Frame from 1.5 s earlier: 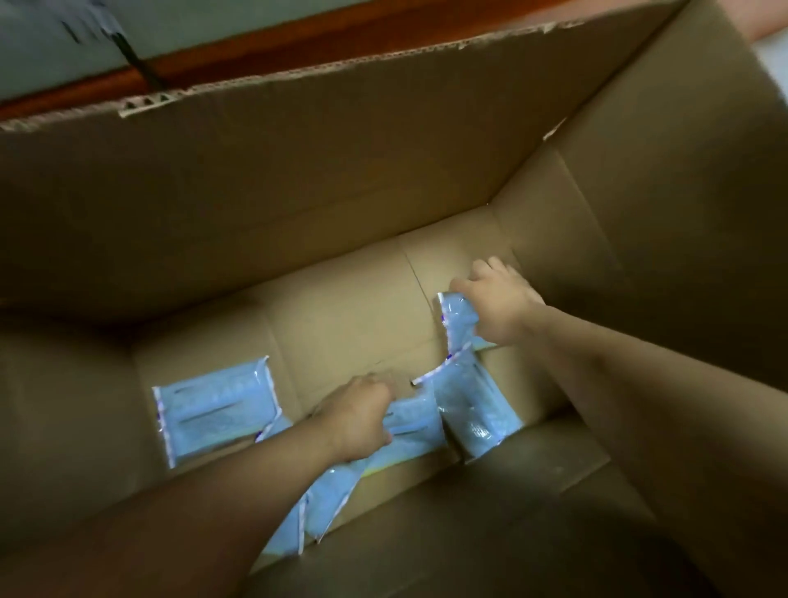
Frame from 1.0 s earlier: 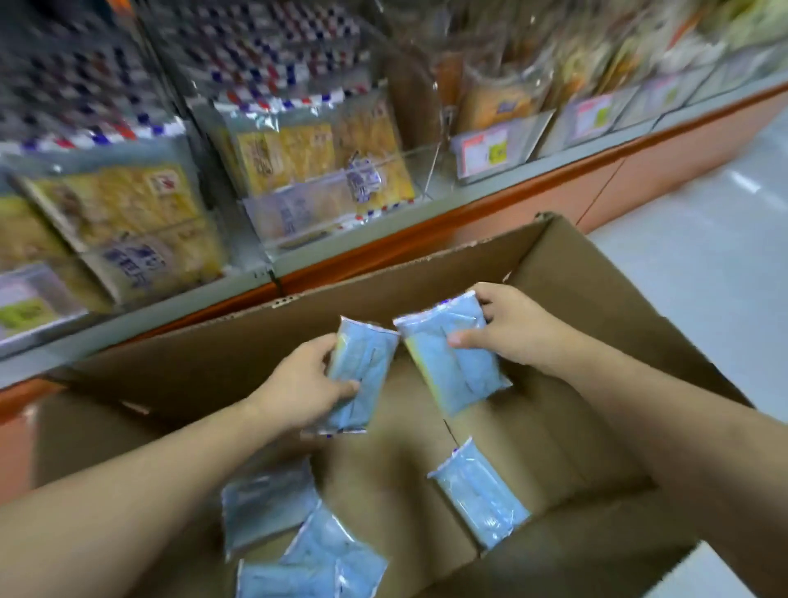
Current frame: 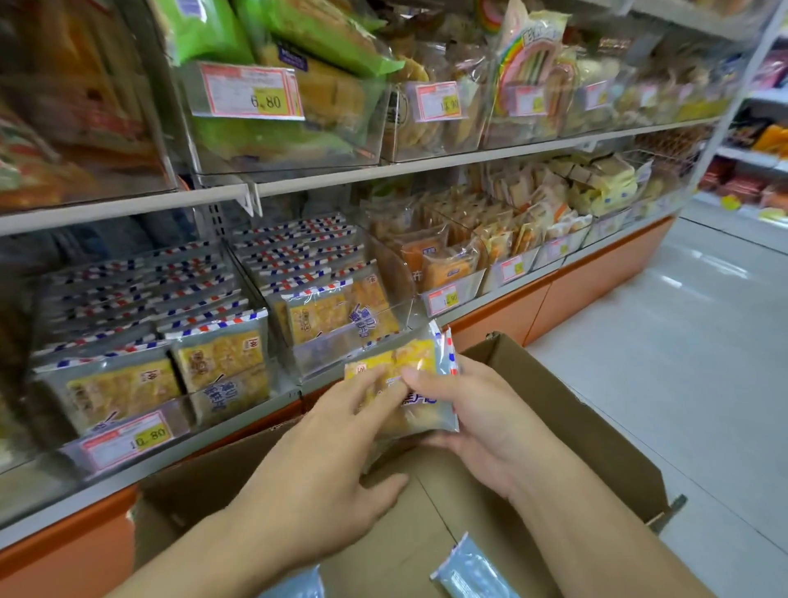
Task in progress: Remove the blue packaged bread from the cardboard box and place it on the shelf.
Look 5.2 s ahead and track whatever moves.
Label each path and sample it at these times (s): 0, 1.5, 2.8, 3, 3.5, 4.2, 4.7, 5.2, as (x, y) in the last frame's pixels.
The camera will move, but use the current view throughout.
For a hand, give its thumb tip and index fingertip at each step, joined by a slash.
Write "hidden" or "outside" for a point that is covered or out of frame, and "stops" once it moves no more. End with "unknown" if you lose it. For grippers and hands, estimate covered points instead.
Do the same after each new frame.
blue and yellow bread packet: (376, 388) (359, 427) (364, 393) (349, 418) (403, 366) (467, 358) (463, 358) (457, 332)
blue and yellow bread packet: (409, 386) (415, 359) (368, 388) (352, 413) (407, 363) (463, 357) (460, 356) (457, 330)
left hand: (417, 468)/(416, 361) (349, 345)/(367, 380) (354, 379)/(337, 363) (331, 408)/(322, 388) (381, 341)/(368, 322) (362, 283)/(356, 277) (363, 259)/(360, 246) (443, 253)/(420, 263)
right hand: (407, 378)/(402, 365) (454, 334)/(435, 330) (387, 400)/(406, 390) (368, 426)/(393, 410) (431, 366)/(431, 350) (474, 349)/(481, 335) (473, 349)/(481, 335) (476, 328)/(480, 315)

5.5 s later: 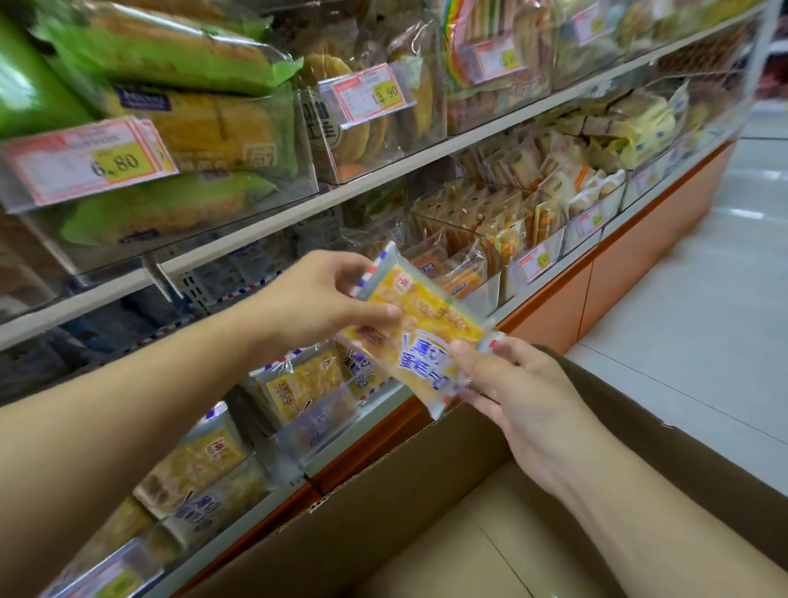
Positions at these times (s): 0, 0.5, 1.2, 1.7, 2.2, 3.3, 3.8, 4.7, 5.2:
blue and yellow bread packet: (416, 333) (355, 295) (366, 338) (366, 341) hidden hidden hidden hidden hidden
blue and yellow bread packet: (419, 330) (360, 294) (370, 342) (371, 351) (362, 348) stops
left hand: (401, 314)/(396, 294) (347, 285)/(340, 254) (375, 330)/(357, 283) (372, 337)/(345, 284) (362, 281)/(357, 285) (437, 568)/(432, 534) outside outside/(362, 531) outside/(379, 571)
right hand: (455, 344)/(466, 335) (470, 352)/(471, 347) (463, 370)/(465, 359) (415, 347)/(424, 315) (356, 338)/(360, 283) (488, 515)/(473, 494) outside (394, 532)/(405, 499) (416, 552)/(408, 509)

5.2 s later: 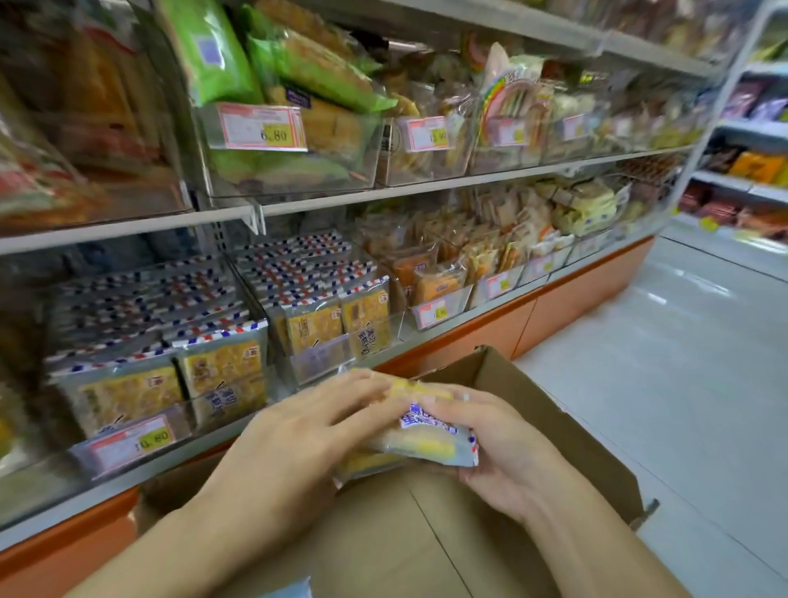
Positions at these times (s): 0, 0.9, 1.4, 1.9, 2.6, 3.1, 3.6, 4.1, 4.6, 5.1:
blue and yellow bread packet: (425, 429) (429, 348) (375, 372) (368, 377) (379, 283) (373, 310) (368, 317) (362, 304) stops
blue and yellow bread packet: (369, 450) (363, 373) (353, 412) (328, 384) (326, 296) (326, 317) (330, 321) (321, 328) stops
left hand: (353, 453)/(411, 398) (375, 424)/(373, 371) (379, 400)/(370, 369) (374, 408)/(355, 362) (325, 288)/(328, 269) (318, 313)/(317, 291) (326, 322)/(327, 294) (306, 282)/(311, 291) (293, 280)/(303, 273) (311, 303)/(308, 286)
right hand: (424, 402)/(408, 396) (452, 354)/(446, 363) (401, 362)/(410, 384) (385, 376)/(396, 338) (383, 277)/(391, 249) (375, 301)/(380, 273) (370, 313)/(362, 281) (333, 312)/(330, 300) (331, 307)/(328, 277) (351, 292)/(353, 268)

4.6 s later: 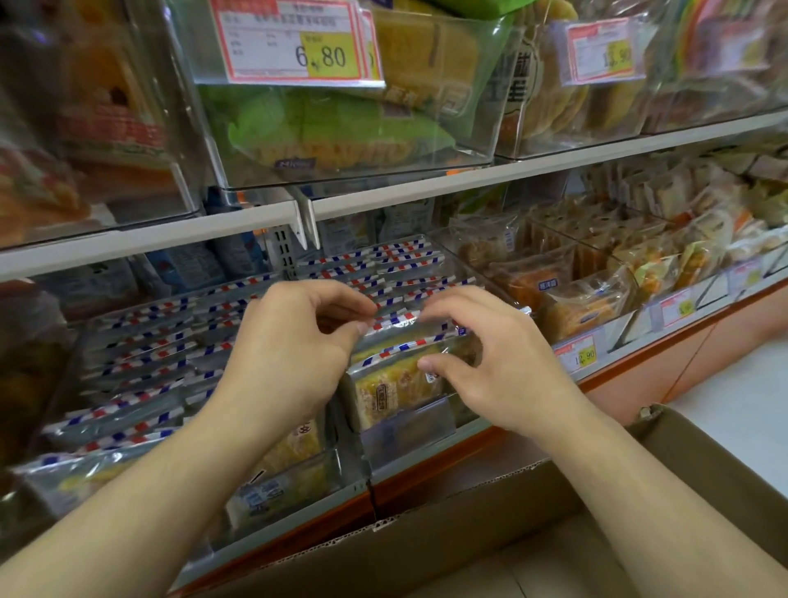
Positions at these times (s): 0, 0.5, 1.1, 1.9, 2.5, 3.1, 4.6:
blue and yellow bread packet: (465, 358) (473, 363) (486, 366) stops
left hand: (364, 317)/(378, 307) (391, 353)/(388, 323) (419, 260)/(426, 252) (403, 266)/(407, 266) (420, 286)/(422, 286) (430, 265)/(430, 268) outside
right hand: (422, 357)/(417, 309) (454, 335)/(454, 293) (456, 334)/(460, 299) (461, 335)/(460, 302) (462, 334)/(460, 301) (451, 331)/(462, 287) outside

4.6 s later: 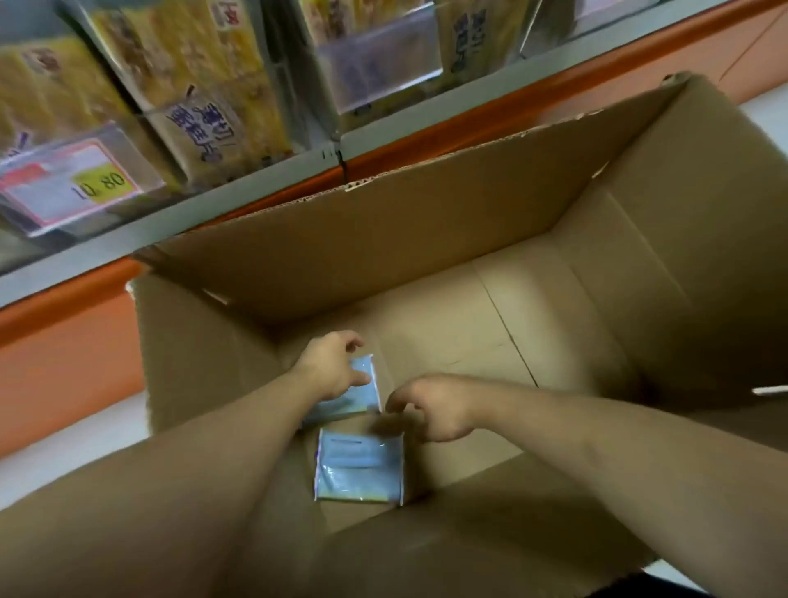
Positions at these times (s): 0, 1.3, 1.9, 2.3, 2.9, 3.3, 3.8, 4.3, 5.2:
blue and yellow bread packet: (345, 392) (352, 419) (387, 286) (404, 157) (519, 8) (403, 52) outside outside outside
blue and yellow bread packet: (359, 467) (462, 421) (519, 314) hidden hidden outside outside outside outside
left hand: (371, 382)/(361, 346) (364, 403)/(361, 393) (456, 197)/(452, 226) (464, 181)/(416, 39) outside (388, 82)/outside outside outside outside
right hand: (420, 430)/(395, 407) (493, 418)/(476, 403) (537, 242)/(559, 212) (569, 74)/(686, 34) outside outside outside outside outside

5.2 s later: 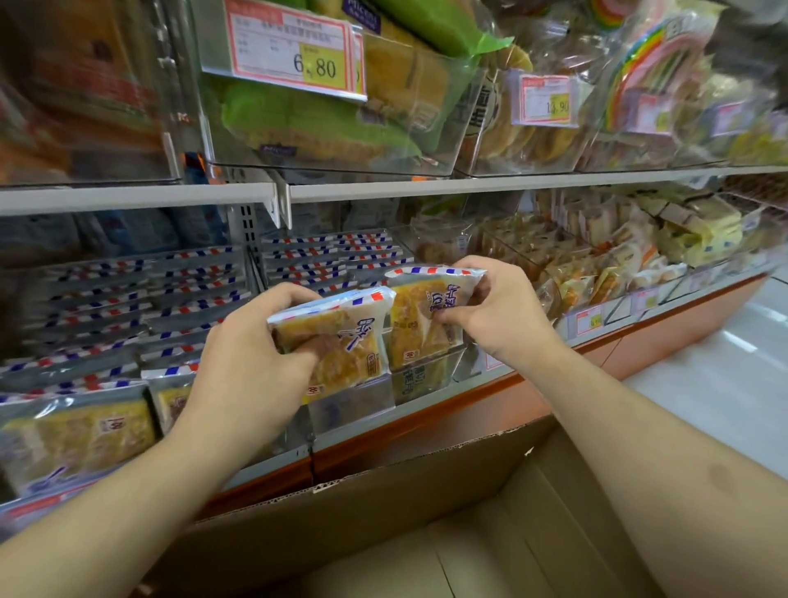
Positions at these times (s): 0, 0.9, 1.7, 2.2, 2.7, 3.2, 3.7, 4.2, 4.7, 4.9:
blue and yellow bread packet: (335, 343) (340, 328) (334, 318) (336, 317) (323, 314) (325, 317) stops
blue and yellow bread packet: (426, 314) (473, 345) (415, 337) (461, 308) (444, 318) (429, 341) (419, 347) stops
left hand: (335, 336)/(335, 312) (348, 288)/(336, 280) (386, 309)/(352, 282) (345, 306)/(347, 282) (331, 301)/(329, 276) (335, 300)/(331, 278) (338, 302)/(335, 278) (335, 303)/(332, 274) (336, 303)/(334, 278) (336, 302)/(333, 281)
right hand: (432, 313)/(440, 283) (482, 335)/(480, 308) (448, 329)/(454, 328) (477, 308)/(479, 279) (475, 298)/(453, 291) (454, 316)/(412, 291) (438, 319)/(399, 296) (435, 330)/(416, 291) (430, 341)/(418, 303) (428, 335)/(421, 283)

